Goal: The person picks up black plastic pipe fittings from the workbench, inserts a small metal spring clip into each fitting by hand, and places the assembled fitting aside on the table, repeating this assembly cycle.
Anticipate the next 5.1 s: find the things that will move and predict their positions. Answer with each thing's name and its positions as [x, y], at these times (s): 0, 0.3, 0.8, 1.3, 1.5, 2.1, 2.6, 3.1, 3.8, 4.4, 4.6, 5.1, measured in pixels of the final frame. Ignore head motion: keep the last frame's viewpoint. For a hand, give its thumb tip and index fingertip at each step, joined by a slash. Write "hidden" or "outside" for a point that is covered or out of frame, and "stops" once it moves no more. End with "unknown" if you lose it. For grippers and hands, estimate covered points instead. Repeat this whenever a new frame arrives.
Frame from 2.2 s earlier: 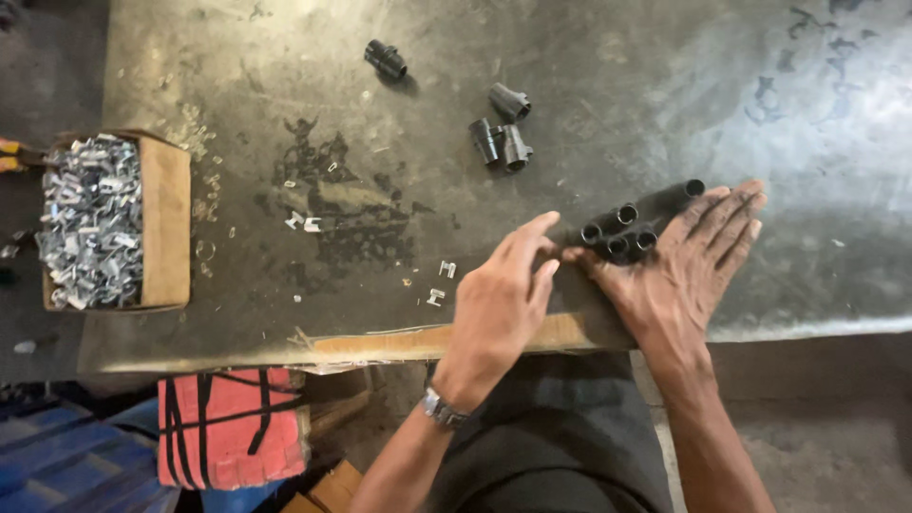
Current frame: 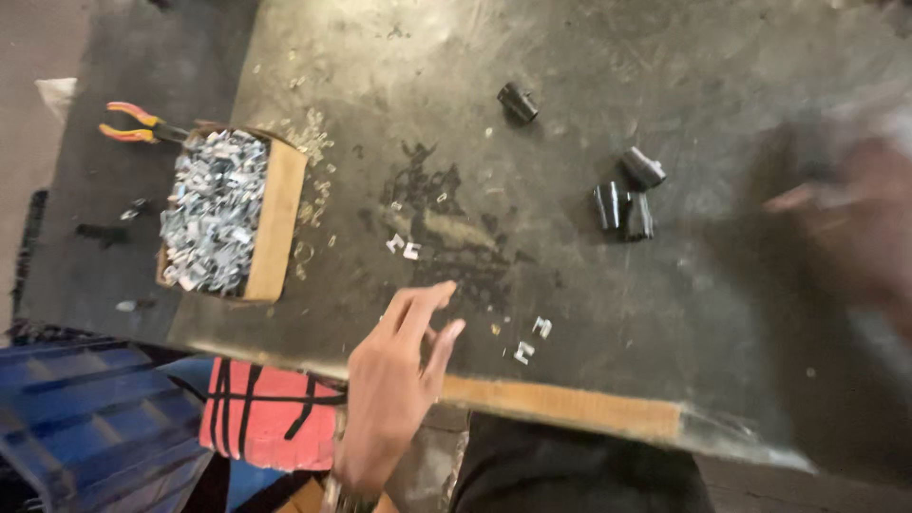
black plastic pipe fitting: [608, 205] [616, 236] [628, 286] [695, 348] [694, 390] [686, 403] [649, 404] [639, 406] [862, 298] stops
black plastic pipe fitting: [517, 103] [517, 103] [517, 103] [517, 103] [517, 103] [517, 103] [517, 103] [517, 103] [517, 103] [550, 304] [543, 310] [630, 357]
black plastic pipe fitting: [643, 167] [638, 194] [630, 237] [638, 242] stops
small metal spring clip: [523, 352] [513, 338] [497, 315] [526, 361] [593, 396] [612, 414] [627, 420] [630, 413] hidden hidden hidden hidden
small metal spring clip: [395, 244] [395, 244] [395, 244] [395, 244] [395, 244] [395, 244] [395, 244] [395, 244] hidden hidden hidden [475, 325]
small metal spring clip: [412, 251] [412, 251] [412, 251] [412, 251] [412, 251] [412, 251] [412, 251] [412, 251] [410, 247] [409, 244] [409, 243] [489, 321]
left hand: [459, 330]/[452, 296] [547, 338]/[536, 307] [517, 306]/[504, 289] [526, 368]/[521, 348] [584, 401]/[583, 374] [607, 423]/[599, 394] [618, 429]/[616, 397] [628, 429]/[625, 391] [516, 137]/[529, 91] [442, 235]/[445, 207] [414, 246]/[408, 219] [485, 322]/[494, 300]
right hand: [734, 217]/[807, 108] [584, 244]/[580, 179] [599, 300]/[618, 249] [686, 360]/[678, 318] [678, 391]/[673, 348] [675, 422]/[651, 370] [639, 409]/[648, 374] [627, 410]/[642, 383] [815, 305]/[890, 281] [548, 332]/[571, 278] [545, 327]/[555, 290] [619, 371]/[633, 339]

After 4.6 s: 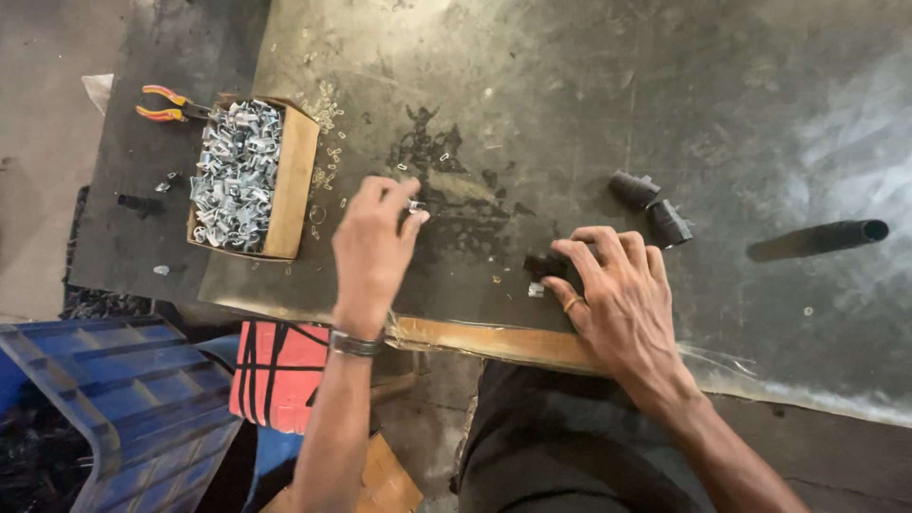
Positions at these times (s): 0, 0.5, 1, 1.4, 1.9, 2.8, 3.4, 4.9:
black plastic pipe fitting: [546, 266] [626, 299] [613, 334] [609, 343] [643, 331] [719, 303] [775, 281] [775, 281]
black plastic pipe fitting: [670, 222] [670, 222] [670, 222] [670, 222] [670, 222] [672, 235] [604, 341] hidden
small metal spring clip: [536, 289] [536, 289] [536, 289] [536, 289] [536, 289] [525, 303] [588, 343] hidden
small metal spring clip: hidden [474, 271] [561, 327] [589, 348] hidden hidden hidden hidden
small metal spring clip: [416, 207] [490, 273] [469, 265] stops
left hand: [422, 211]/[415, 185] [487, 276]/[496, 255] [556, 347]/[557, 317] [590, 363]/[584, 332] [600, 368]/[585, 301] [537, 320]/[524, 291] [602, 362]/[584, 333] [491, 272]/[472, 241]
right hand: [549, 285]/[559, 249] [620, 320]/[633, 288] [606, 354]/[604, 312] [604, 362]/[613, 329] [631, 352]/[645, 323] [654, 252]/[682, 217] [600, 353]/[618, 320] [618, 226]/[645, 171]

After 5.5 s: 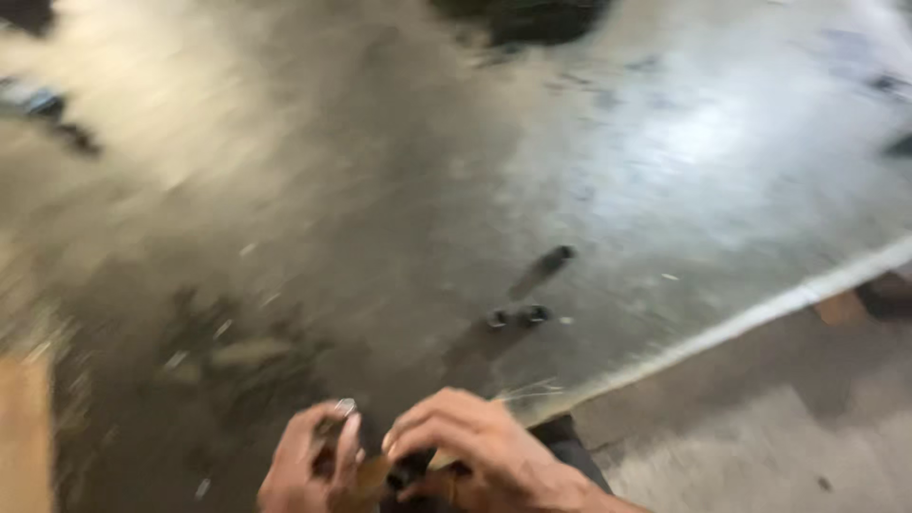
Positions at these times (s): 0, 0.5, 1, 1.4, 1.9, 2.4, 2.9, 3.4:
black plastic pipe fitting: [533, 315] [533, 315] [533, 315] [533, 315] [533, 315] [533, 315] [533, 315] [532, 276]
black plastic pipe fitting: [496, 319] [496, 319] [496, 319] [496, 319] [496, 319] [496, 319] [496, 319] [510, 250]
black plastic pipe fitting: [409, 467] [422, 449] [434, 433] [441, 431] [438, 422] [427, 388] [492, 329] [508, 268]
small metal spring clip: [345, 408] [370, 423] [404, 444] [428, 439] [431, 427] hidden hidden hidden
left hand: [349, 429]/[340, 418] [390, 373]/[379, 352] [410, 461]/[396, 440] [441, 448]/[419, 431] [445, 438]/[427, 413] [447, 397]/[427, 376] [482, 343]/[470, 298] [496, 243]/[507, 185]
right hand: [411, 493]/[401, 457] [419, 441]/[393, 425] [438, 450]/[427, 415] [444, 451]/[437, 410] [453, 432]/[441, 399] [481, 421]/[502, 373] [473, 353]/[579, 258] [423, 257]/[598, 138]

